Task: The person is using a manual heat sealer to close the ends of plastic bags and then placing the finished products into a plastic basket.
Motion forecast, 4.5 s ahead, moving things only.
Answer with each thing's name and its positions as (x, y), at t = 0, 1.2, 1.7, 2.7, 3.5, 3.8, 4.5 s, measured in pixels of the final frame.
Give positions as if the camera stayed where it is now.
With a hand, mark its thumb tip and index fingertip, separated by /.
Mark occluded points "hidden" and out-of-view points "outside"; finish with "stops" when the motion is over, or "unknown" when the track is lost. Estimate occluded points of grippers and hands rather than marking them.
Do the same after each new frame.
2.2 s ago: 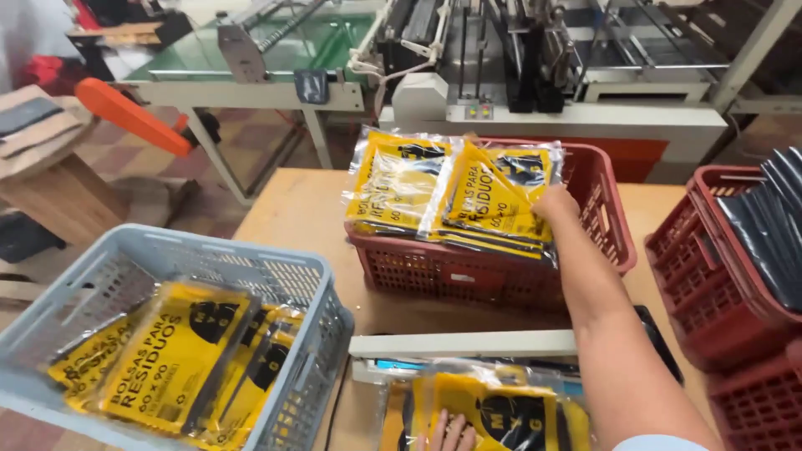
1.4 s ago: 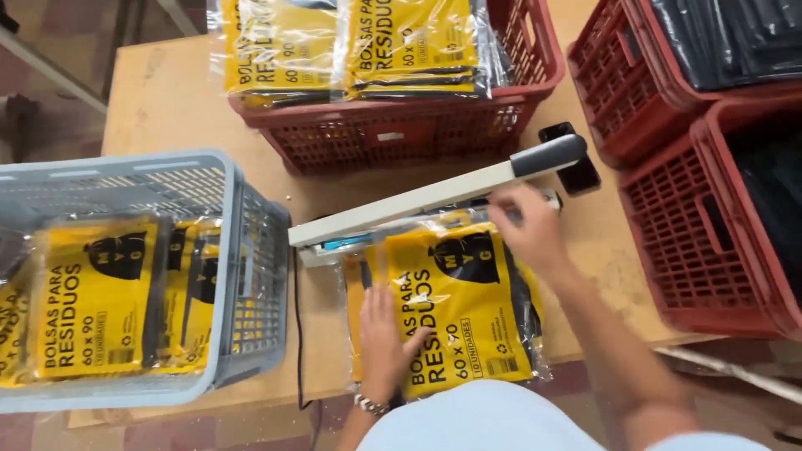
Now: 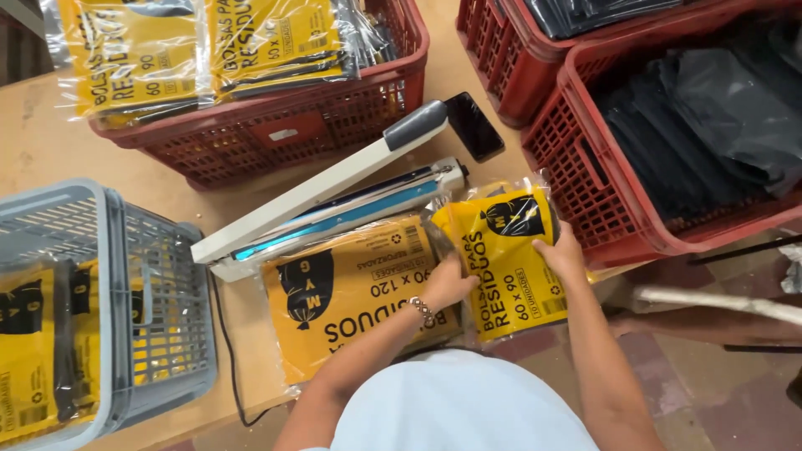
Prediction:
white manual heat sealer: (328, 200) (328, 200) (328, 200) (328, 200) (337, 211) stops
yellow 60x90 trash bag pack: (508, 261) (457, 247) (377, 295) (364, 285) (363, 288) (361, 289) (351, 279)
left hand: (484, 280)/(463, 258) (395, 292)/(380, 250) (318, 283)/(312, 282) (277, 250)/(284, 253) (275, 257)/(282, 262) (294, 258)/(295, 270) (305, 260)/(286, 261)
right hand: (528, 243)/(550, 225) (489, 254)/(497, 228) (390, 256)/(404, 230) (395, 191)/(394, 188) (326, 174)/(355, 174) (325, 183)/(356, 180) (324, 185)/(361, 186)

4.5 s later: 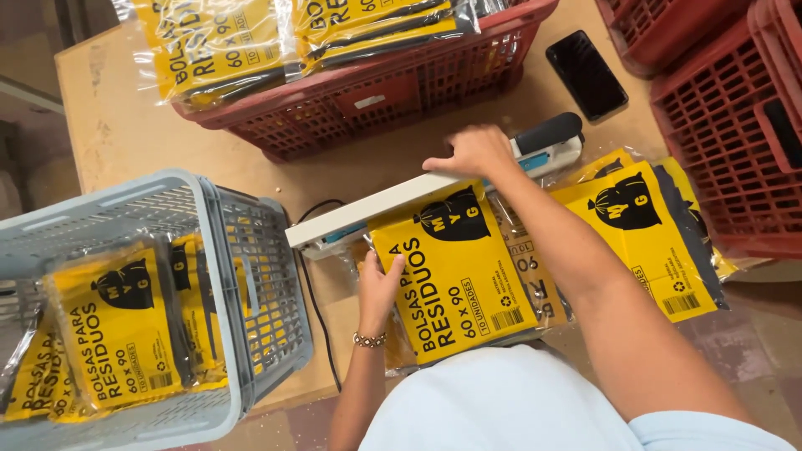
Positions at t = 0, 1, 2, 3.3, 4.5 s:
white manual heat sealer: (429, 190) (441, 180) (433, 178) stops
yellow 60x90 trash bag pack: (451, 269) (455, 273) (263, 30) (258, 84) (258, 84)
yellow 60x90 trash bag pack: (637, 244) (637, 244) (615, 247) (616, 259) (454, 285)
left hand: (409, 253)/(382, 249) (409, 282)/(408, 286) (245, 11)/outside (440, 329)/(449, 323) (364, 246)/(368, 250)
right hand: (420, 165)/(456, 160) (413, 183)/(411, 167) (628, 248)/(655, 232) (657, 208)/(663, 203) (495, 204)/(496, 200)

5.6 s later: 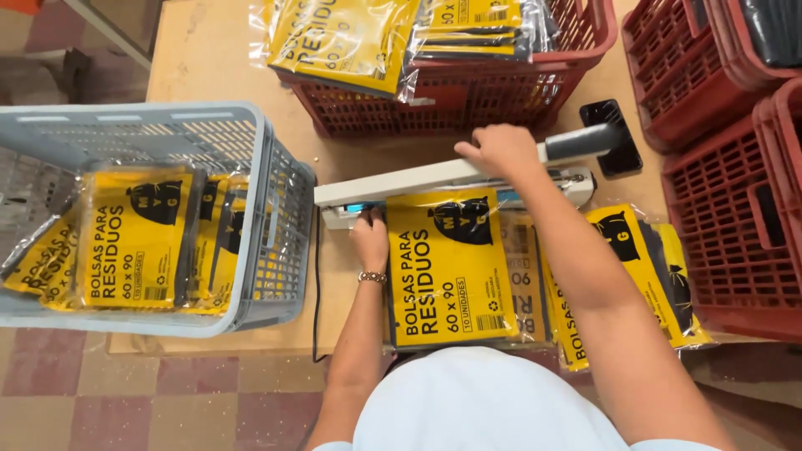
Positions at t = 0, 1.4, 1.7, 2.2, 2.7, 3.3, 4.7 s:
yellow 60x90 trash bag pack: (451, 266) (452, 267) (452, 267) (449, 273) outside outside outside
yellow 60x90 trash bag pack: (617, 286) (617, 286) (617, 286) (617, 286) (617, 286) (617, 286) (596, 293)
left hand: (375, 210)/(378, 215) (413, 238)/(390, 238) (413, 240)/(395, 241) (412, 269)/(407, 273) outside (406, 85)/(393, 15) (419, 284)/(421, 270)
right hand: (457, 145)/(481, 150) (457, 164)/(483, 176) (463, 154)/(479, 163) (513, 209)/(513, 202) (633, 275)/(640, 269) (595, 169)/(597, 154) (615, 240)/(648, 247)

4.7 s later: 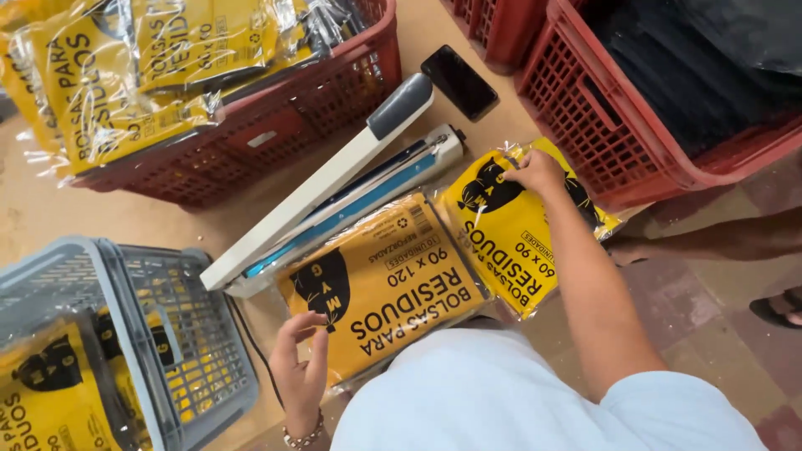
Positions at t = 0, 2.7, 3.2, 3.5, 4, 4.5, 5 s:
yellow 60x90 trash bag pack: (508, 232) (397, 340) (426, 339) (388, 289) (387, 289) (379, 276) (379, 276)
right hand: (503, 175)/(529, 169) (459, 283)/(466, 289) (503, 328)/(435, 268) (425, 270)/(434, 266) (411, 209)/(414, 203) (394, 183)/(399, 177) (300, 168)/(324, 155)

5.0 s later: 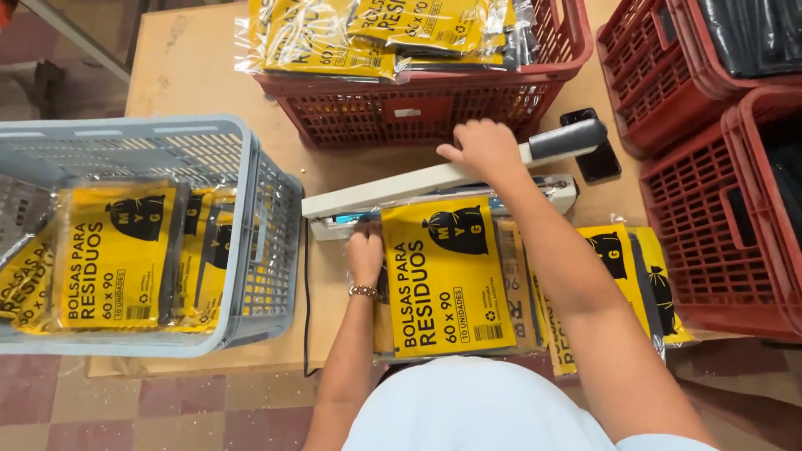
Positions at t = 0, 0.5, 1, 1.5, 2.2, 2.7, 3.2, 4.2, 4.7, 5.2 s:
white manual heat sealer: (445, 182) (438, 202) (438, 198) (428, 202) (446, 184) (453, 186) stops
yellow 60x90 trash bag pack: (445, 276) (444, 282) (444, 279) (442, 280) (447, 274) (437, 285) (394, 8) (393, 32) stops
yellow 60x90 trash bag pack: (599, 294) (599, 294) (599, 294) (599, 294) (599, 294) (599, 294) (592, 296) (585, 291) (466, 282) (441, 277)
left hand: (375, 225)/(380, 238) (370, 231)/(376, 245) (409, 249)/(394, 257) (406, 247)/(397, 260) (409, 251)/(399, 249) (407, 272)/(396, 286) outside (498, 280)/(505, 271) (412, 260)/(412, 259) (388, 234)/(386, 240)
right hand: (439, 148)/(462, 147) (442, 166)/(462, 176) (436, 174)/(464, 177) (435, 176)/(463, 176) (447, 143)/(451, 143) (465, 226)/(500, 227) (645, 262)/(640, 275) (638, 287)/(661, 289) (528, 297)/(542, 272) (494, 214)/(494, 222)

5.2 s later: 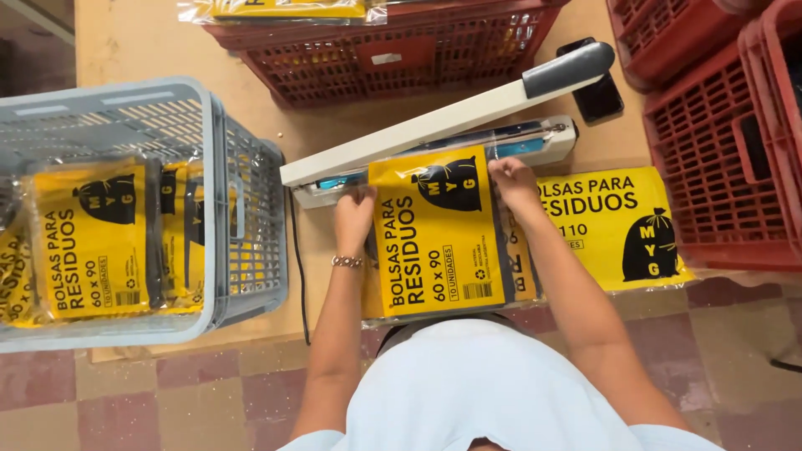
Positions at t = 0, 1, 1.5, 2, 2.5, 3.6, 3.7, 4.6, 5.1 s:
white manual heat sealer: (439, 132) (434, 130) (431, 151) (431, 137) (428, 137) (466, 124) stops
yellow 60x90 trash bag pack: (436, 232) (436, 234) (436, 241) (438, 241) (435, 246) (390, 221) (365, 197) outside outside
left hand: (377, 192)/(375, 199) (355, 181)/(358, 186) (355, 184)/(363, 197) (391, 198)/(384, 205) (382, 198)/(375, 215) (317, 223)/(317, 204) (274, 212)/(248, 191) (336, 274)/(331, 265) (419, 266)/(421, 267)
right hand: (487, 162)/(488, 170) (437, 108)/(459, 114) (432, 115)/(462, 126) (426, 124)/(463, 126) (426, 126)/(460, 128) (429, 229)/(434, 191) (404, 202)/(404, 183) (664, 52)/(662, 54) (636, 242)/(673, 266)

